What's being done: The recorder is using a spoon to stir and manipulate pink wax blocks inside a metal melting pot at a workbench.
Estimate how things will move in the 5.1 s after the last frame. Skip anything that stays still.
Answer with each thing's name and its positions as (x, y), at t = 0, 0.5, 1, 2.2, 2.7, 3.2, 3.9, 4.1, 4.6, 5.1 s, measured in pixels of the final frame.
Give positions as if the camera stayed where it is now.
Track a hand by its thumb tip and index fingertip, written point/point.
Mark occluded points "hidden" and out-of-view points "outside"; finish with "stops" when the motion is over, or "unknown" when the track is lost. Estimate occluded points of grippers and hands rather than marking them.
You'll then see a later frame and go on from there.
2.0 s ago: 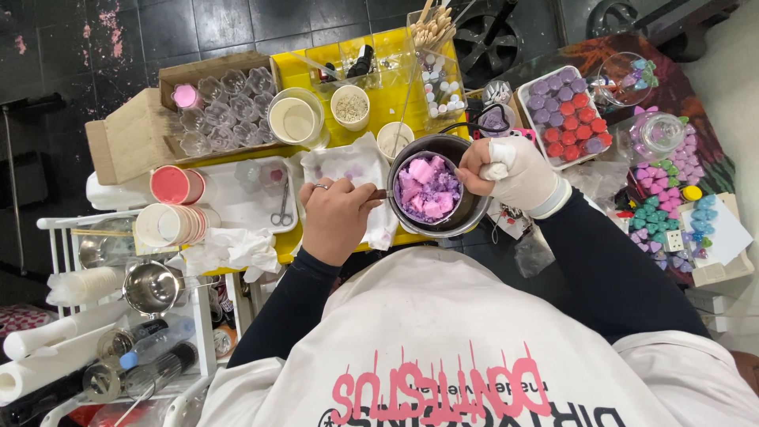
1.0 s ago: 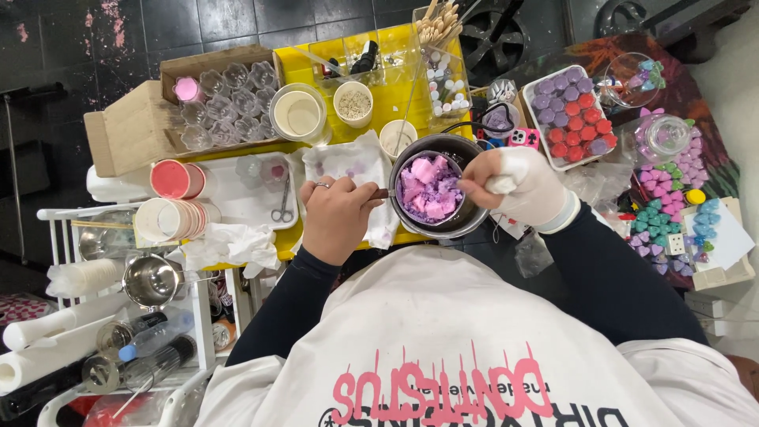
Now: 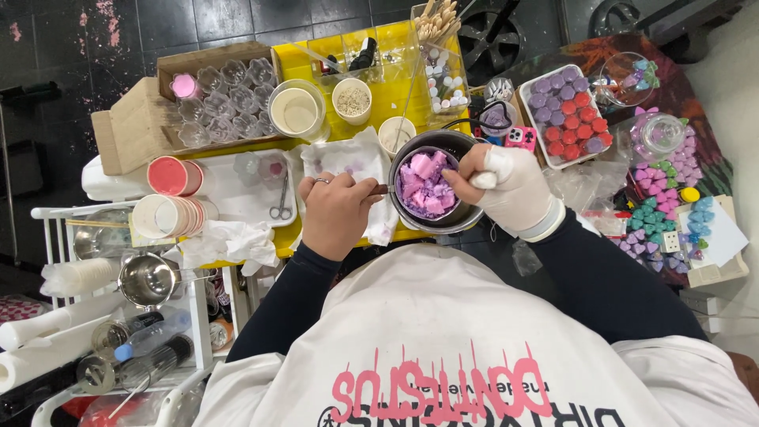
metal spoon: (441, 178) (442, 175) (443, 172) (444, 175) (449, 152) (444, 172) (443, 164) (444, 162) (446, 156) (449, 151)
crumpled white tissue: (483, 180) (457, 181) (481, 172) (474, 163) (491, 151) (471, 168) (470, 158) (460, 162) (448, 178) (491, 131)
right hand: (446, 182)/(466, 182) (432, 181)/(446, 180) (444, 174)/(463, 175) (448, 178)/(464, 163) (460, 161)/(480, 147) (445, 178)/(460, 167) (445, 169)/(460, 159) (437, 176)/(446, 163) (426, 194)/(439, 185) (457, 140)/(474, 131)

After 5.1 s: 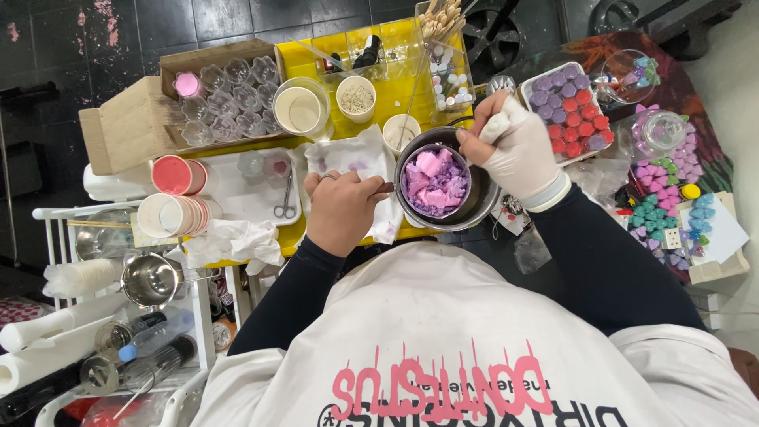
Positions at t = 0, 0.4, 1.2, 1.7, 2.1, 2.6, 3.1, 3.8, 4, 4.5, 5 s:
metal spoon: (452, 148) (456, 152) (456, 156) (452, 154) (449, 153) (438, 187) (451, 178) (459, 173) (462, 186) (451, 194) (446, 187)
crumpled white tissue: (493, 128) (490, 126) (488, 132) (458, 182) (500, 139) (470, 185) (493, 157) (512, 151) (525, 181) (509, 212) (498, 199)
right hand: (460, 138)/(477, 129) (459, 135)/(472, 127) (460, 139)/(473, 132) (437, 197)/(447, 192) (459, 157)/(481, 146) (441, 194)/(458, 188) (462, 175)/(487, 147) (479, 164)/(507, 140) (482, 176)/(509, 166) (468, 199)/(494, 201) (461, 185)/(485, 185)

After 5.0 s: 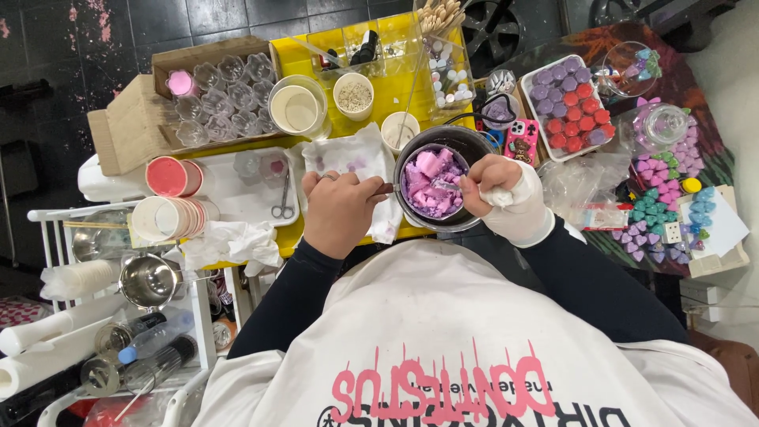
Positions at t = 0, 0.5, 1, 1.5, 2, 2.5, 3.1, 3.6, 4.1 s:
metal spoon: (446, 185) (453, 181) (460, 181) (457, 189) (454, 187) (459, 182) (449, 188) (438, 197) (453, 170)
crumpled white tissue: (498, 197) (509, 199) (524, 183) (514, 194) (513, 195) (527, 176) (508, 186) (473, 209) (500, 164)
right hand: (461, 183)/(486, 183) (469, 186)/(494, 186) (484, 175)/(513, 164) (481, 210)/(501, 195) (477, 205)/(500, 195) (491, 188)/(516, 172) (472, 194)/(491, 187) (448, 202)/(464, 206) (466, 169)/(484, 158)

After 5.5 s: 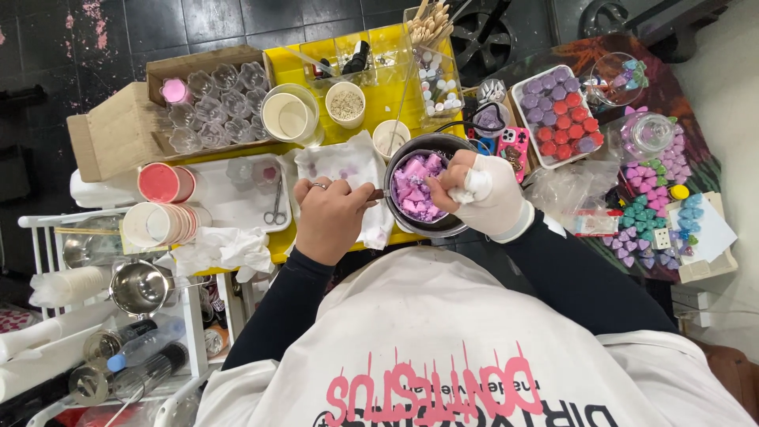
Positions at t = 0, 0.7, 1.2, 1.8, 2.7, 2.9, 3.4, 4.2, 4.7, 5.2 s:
metal spoon: (427, 184) (460, 183) (459, 188) (472, 198) (448, 184) (452, 176) (458, 193) (429, 191) (461, 185) (454, 189)
crumpled white tissue: (463, 195) (530, 168) (526, 185) (529, 209) (484, 197) (487, 177) (503, 218) (466, 196) (519, 195) (501, 203)
right hand: (428, 182)/(447, 189) (500, 151)/(509, 163) (495, 166)/(508, 181) (486, 195)/(510, 200) (453, 178)/(468, 190) (455, 165)/(473, 176) (459, 199)/(481, 206) (434, 190)/(458, 192) (474, 185)/(498, 189) (461, 191)/(481, 195)

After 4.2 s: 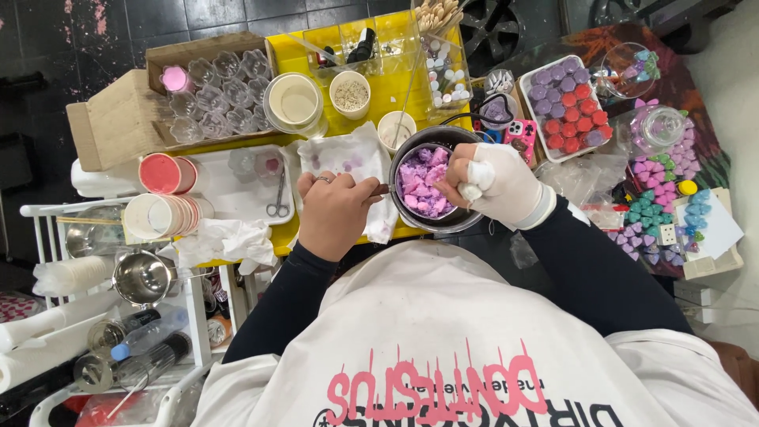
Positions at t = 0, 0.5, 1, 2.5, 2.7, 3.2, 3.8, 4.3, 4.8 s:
metal spoon: (433, 186) (466, 180) (459, 184) (435, 192) (433, 190) (446, 172) (462, 187) (441, 187) (446, 179)
crumpled white tissue: (471, 191) (525, 191) (507, 199) (476, 214) (474, 207) (489, 174) (520, 203) (493, 207) (513, 191)
left hand: (379, 193)/(373, 191) (377, 193)/(373, 190) (376, 193)/(372, 192) (377, 191)/(374, 187) (376, 191)/(375, 185) (381, 188)/(377, 187) (387, 196)/(377, 196) (397, 199)/(381, 201) (395, 199)/(380, 199)
right hand: (438, 185)/(463, 187) (479, 180)/(504, 184) (466, 186)/(487, 191) (440, 193)/(457, 199) (438, 192)/(454, 193) (449, 166)/(460, 168) (478, 190)/(491, 188) (456, 198)/(478, 199) (474, 182)/(492, 183)

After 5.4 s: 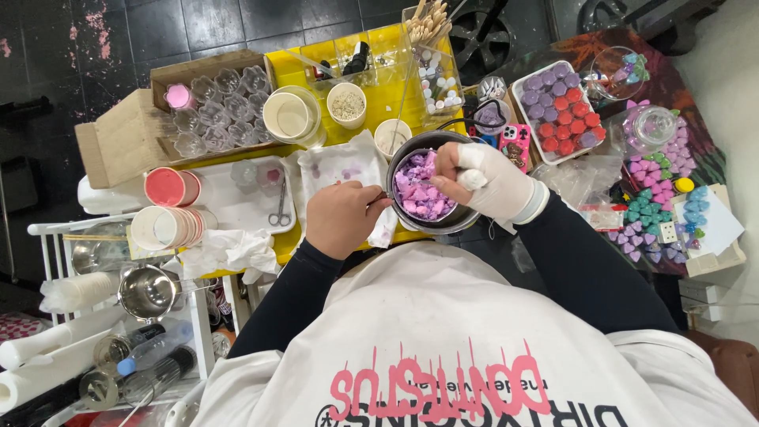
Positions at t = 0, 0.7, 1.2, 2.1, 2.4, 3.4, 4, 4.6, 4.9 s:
crumpled white tissue: (472, 179) (490, 170) (482, 168) (487, 174) (482, 175) (479, 171) (476, 154) (510, 181) (509, 197)
right hand: (433, 186)/(453, 181) (447, 171)/(456, 169) (444, 164)/(452, 171) (448, 169)/(461, 177) (444, 167)/(456, 177) (443, 161)/(453, 174) (445, 149)/(449, 161) (467, 173)/(474, 181) (461, 176)/(473, 184)

